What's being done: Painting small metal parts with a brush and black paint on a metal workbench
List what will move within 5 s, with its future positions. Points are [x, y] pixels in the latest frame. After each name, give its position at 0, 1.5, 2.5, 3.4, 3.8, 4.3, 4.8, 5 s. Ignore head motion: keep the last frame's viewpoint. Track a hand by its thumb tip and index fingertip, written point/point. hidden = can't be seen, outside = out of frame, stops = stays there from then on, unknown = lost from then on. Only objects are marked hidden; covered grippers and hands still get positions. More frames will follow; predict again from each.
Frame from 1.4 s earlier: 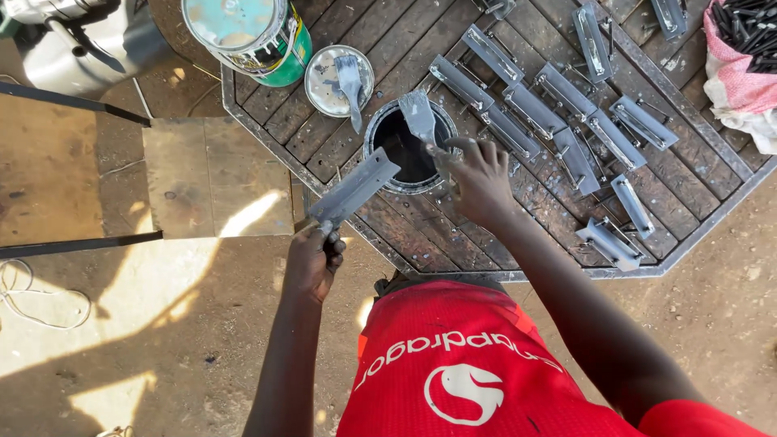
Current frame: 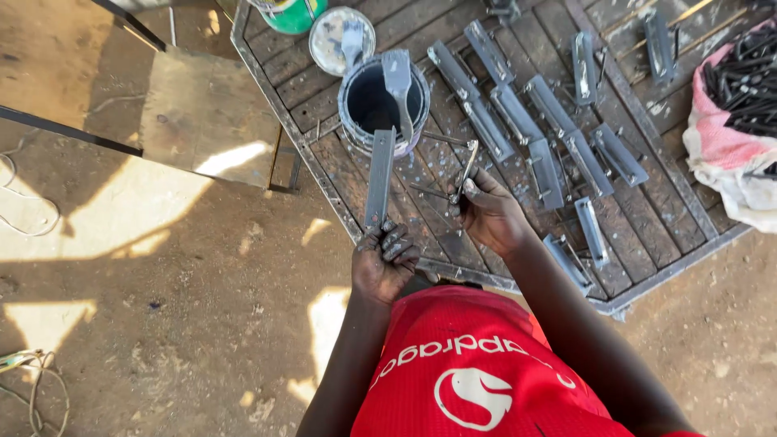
grey metal angle bracket: [380, 180] [391, 119] [401, 121] [408, 125] [417, 125] [450, 120] [432, 173] [424, 178]
metal strip with two long pins: [466, 172] [459, 132] [468, 133] [478, 139] [488, 137] [480, 126] [434, 175] [426, 178]
left hand: [385, 224]/[386, 229] [393, 179]/[394, 182] [403, 183]/[408, 188] [415, 195]/[418, 199] [426, 195]/[428, 199] [454, 184]/[449, 202] [423, 203]/[421, 214] [414, 208]/[414, 219]
right hand: [467, 185]/[463, 175] [461, 151]/[458, 134] [469, 155]/[465, 135] [484, 135]/[479, 101] [496, 124]/[483, 93] [513, 109]/[494, 73] [456, 144]/[456, 121] [457, 158]/[452, 141]

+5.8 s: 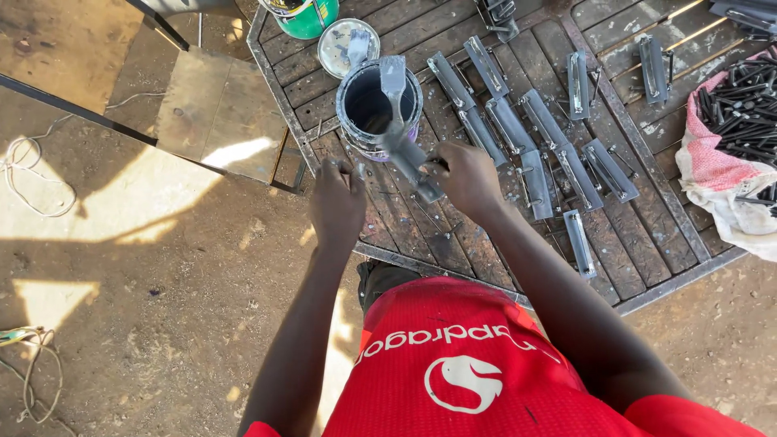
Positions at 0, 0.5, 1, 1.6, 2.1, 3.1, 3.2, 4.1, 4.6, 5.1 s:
paint-covered brush: [395, 87] [395, 87] [395, 87] [395, 87] [395, 87] [370, 53] [370, 32] [334, 53] [373, 51] [361, 40]
grey metal angle bracket: [410, 161] [430, 181] [413, 185] [392, 191] [383, 182] [321, 131] [320, 127] [282, 91] [314, 87] [333, 87]
metal strip with two long pins: [415, 164] [433, 182] [415, 186] [396, 193] [389, 184] [325, 140] [323, 133] [287, 98] [317, 95] [335, 94]
left hand: [351, 172]/[345, 169] [428, 214]/[429, 220] [413, 205]/[433, 207] [399, 196]/[419, 195] [384, 196]/[412, 199] [299, 143]/[351, 148] [295, 139]/[349, 143] [266, 100]/[313, 103] [297, 89]/[342, 103] [310, 83]/[354, 108]
right hand: [432, 167]/[435, 165] [441, 187]/[448, 184] [422, 194]/[425, 190] [405, 207]/[406, 197] [403, 202]/[399, 193] [389, 70]/[387, 64] [396, 53]/[388, 39] [359, 83]/[369, 72] [427, 99]/[427, 93] [414, 107]/[413, 97]

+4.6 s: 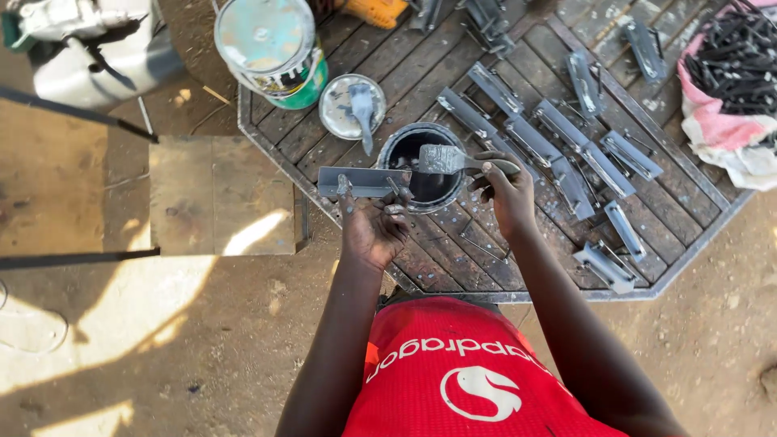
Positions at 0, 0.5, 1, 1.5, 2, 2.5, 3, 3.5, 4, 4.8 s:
paint-covered brush: [461, 161] [465, 176] [469, 178] [497, 172] [496, 177] [480, 201] [489, 194] [482, 199] [490, 169] [411, 161]
grey metal angle bracket: [363, 182] [384, 177] [375, 173] [382, 170] [393, 195] [399, 211] [404, 215] [400, 213] [386, 230] [351, 245]
metal strip with two long pins: [368, 189] [387, 184] [378, 178] [385, 175] [406, 190] [407, 205] [412, 209] [410, 206] [393, 221] [360, 232]
left hand: [343, 188]/[398, 191] [357, 180]/[413, 193] [351, 175]/[410, 187] [354, 177]/[413, 193] [377, 221]/[402, 226] [375, 241]/[406, 227] [380, 243]/[412, 231] [378, 243]/[411, 228] [361, 263]/[392, 236] [332, 271]/[356, 241]
right hand: [487, 166]/[481, 158] [489, 186]/[483, 175] [496, 189]/[491, 178] [519, 183]/[514, 172] [545, 167]/[525, 175] [516, 181]/[510, 193] [527, 178]/[517, 186] [524, 181]/[514, 191] [515, 180]/[507, 168] [407, 164]/[405, 153]

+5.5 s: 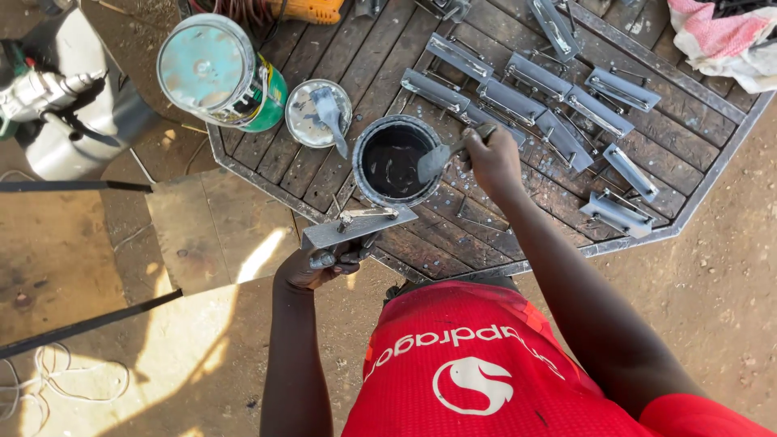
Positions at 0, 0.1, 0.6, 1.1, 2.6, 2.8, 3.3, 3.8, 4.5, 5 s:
paint-covered brush: [447, 153] [445, 152] [434, 181] [441, 167] [420, 183] [442, 205] [462, 170] [451, 174] stops
grey metal angle bracket: [361, 226] [360, 221] [355, 226] [362, 221] [338, 187] [326, 188] [355, 222] [349, 228] [346, 226] [341, 221]
metal strip with two long pins: [368, 214] [368, 209] [364, 214] [371, 209] [348, 168] [329, 170] [365, 208] [365, 212] [361, 210] [354, 203]
left hand: [340, 249]/[357, 231] [341, 244]/[357, 232] [344, 248]/[352, 242] [343, 251]/[362, 221] [329, 223]/[361, 194] [317, 223]/[350, 194] [329, 253]/[369, 209] [329, 257]/[380, 213] [326, 249]/[375, 209] [330, 247]/[364, 212]
right hand: [471, 135]/[465, 141] [460, 141]/[458, 143] [445, 199]/[433, 185] [486, 140]/[476, 148] [451, 218]/[438, 201] [469, 224]/[456, 220] [503, 114]/[485, 134] [475, 112]/[460, 134] [483, 125]/[466, 142] [495, 147]/[483, 158]

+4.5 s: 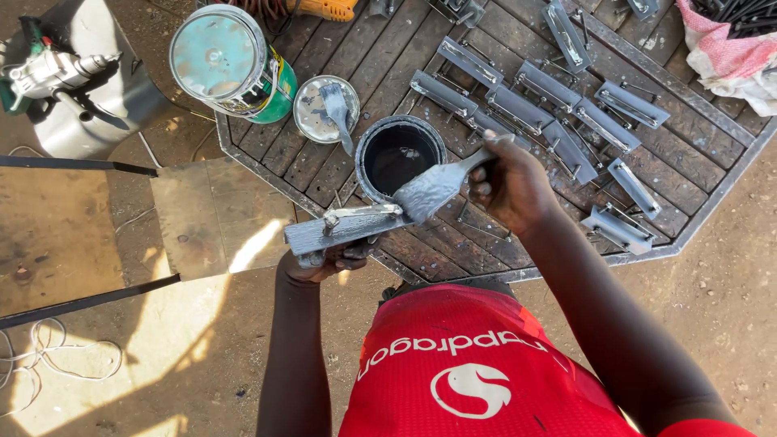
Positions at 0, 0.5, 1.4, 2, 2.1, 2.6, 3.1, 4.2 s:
paint-covered brush: [449, 180] [453, 184] [420, 147] stops
grey metal angle bracket: [347, 227] [343, 222] [337, 221] [360, 252] [369, 258] [454, 247] [500, 233] [515, 234]
metal strip with two long pins: [363, 212] [357, 205] [343, 217] [369, 249] [384, 251] [465, 237] [509, 226] [521, 229]
metal strip with two long pins: [482, 229] [482, 229] [477, 225] [475, 224] [482, 221] [506, 197] [515, 208] [529, 213]
left hand: [326, 249]/[377, 212] [330, 247]/[366, 215] [332, 237]/[352, 232] [374, 271]/[365, 280] [390, 275]/[364, 277] [476, 276]/[424, 260] [511, 266]/[466, 238] [526, 267]/[476, 237]
right hand: [490, 137]/[472, 153] [501, 159]/[488, 170] [448, 211]/[438, 167] [484, 237]/[483, 231] [497, 229]/[491, 225] [528, 210]/[515, 204] [531, 213]/[519, 216] [549, 221]/[538, 225]

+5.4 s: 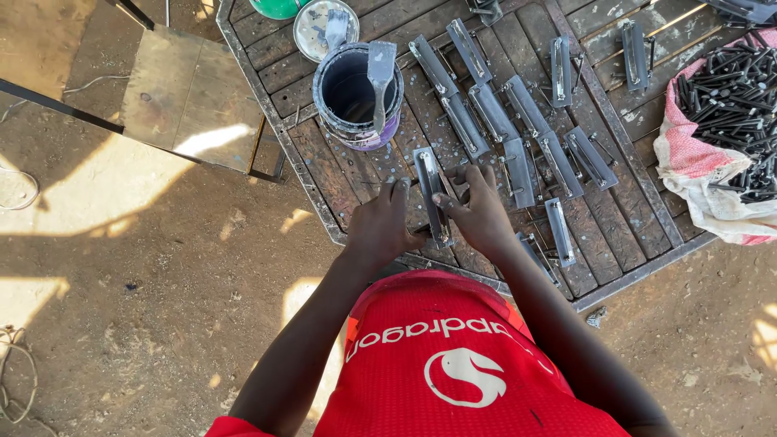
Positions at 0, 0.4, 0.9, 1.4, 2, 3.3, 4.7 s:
grey metal angle bracket: [432, 198] [443, 200] [477, 190] [506, 155] [535, 34] [518, 49] [518, 49]
metal strip with two long pins: [431, 194] [444, 195] [478, 185] [508, 149] [537, 28] [519, 46] [519, 46]
metal angle bracket with pinned strips: [483, 8] [483, 8] [483, 8] [483, 8] [483, 8] [432, 164] [377, 197]
left hand: [425, 235]/[402, 184] [435, 237]/[412, 188] [457, 228]/[446, 177] [475, 188]/[472, 143] [456, 163]/[439, 150] [421, 171]/[414, 182] [366, 193]/[356, 188]
right hand: [435, 195]/[449, 176] [447, 204]/[451, 195] [480, 191]/[484, 188] [501, 160]/[507, 162] [527, 52]/[544, 55] [431, 194]/[450, 170] [388, 212]/[397, 209]

